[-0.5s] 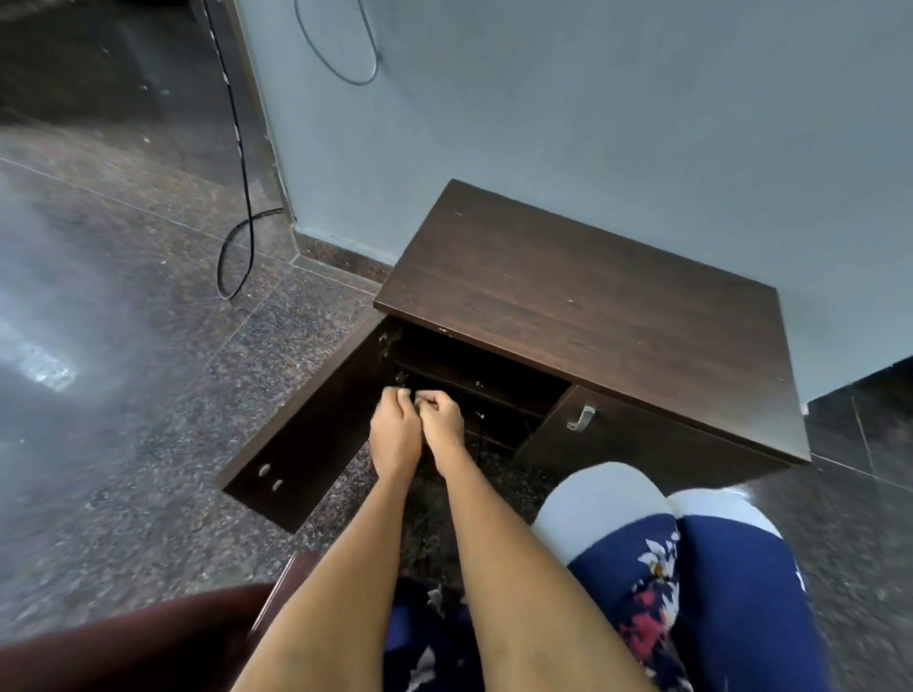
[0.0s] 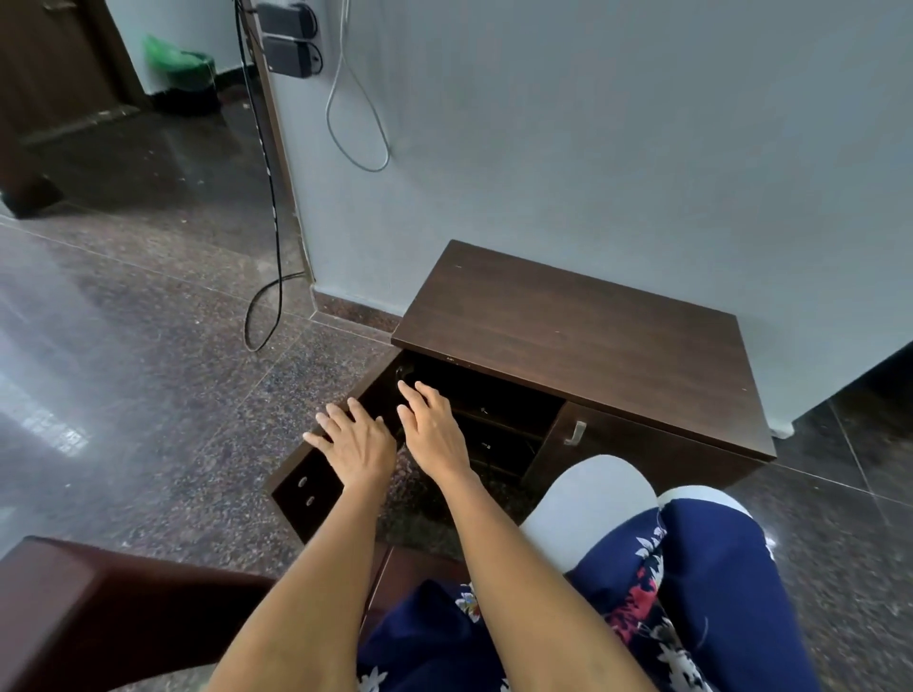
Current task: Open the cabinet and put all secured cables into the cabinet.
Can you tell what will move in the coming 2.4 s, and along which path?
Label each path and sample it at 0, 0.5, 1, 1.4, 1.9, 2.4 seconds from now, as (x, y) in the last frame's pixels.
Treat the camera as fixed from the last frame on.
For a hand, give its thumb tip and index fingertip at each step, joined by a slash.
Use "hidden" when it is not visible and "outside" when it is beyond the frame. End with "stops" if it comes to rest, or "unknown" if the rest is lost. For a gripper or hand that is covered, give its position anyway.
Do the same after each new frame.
dark brown wooden cabinet door: (334, 451) (390, 445) (451, 436) (470, 421) stops
left hand: (374, 416)/(345, 404) (396, 416)/(392, 419) (459, 414)/(454, 390) (472, 398)/(468, 365) (476, 405)/(468, 369) (481, 403)/(470, 371)
right hand: (403, 402)/(402, 379) (408, 410)/(405, 409) (473, 399)/(467, 405) (493, 402)/(493, 383) (491, 410)/(511, 386) (491, 404)/(513, 384)

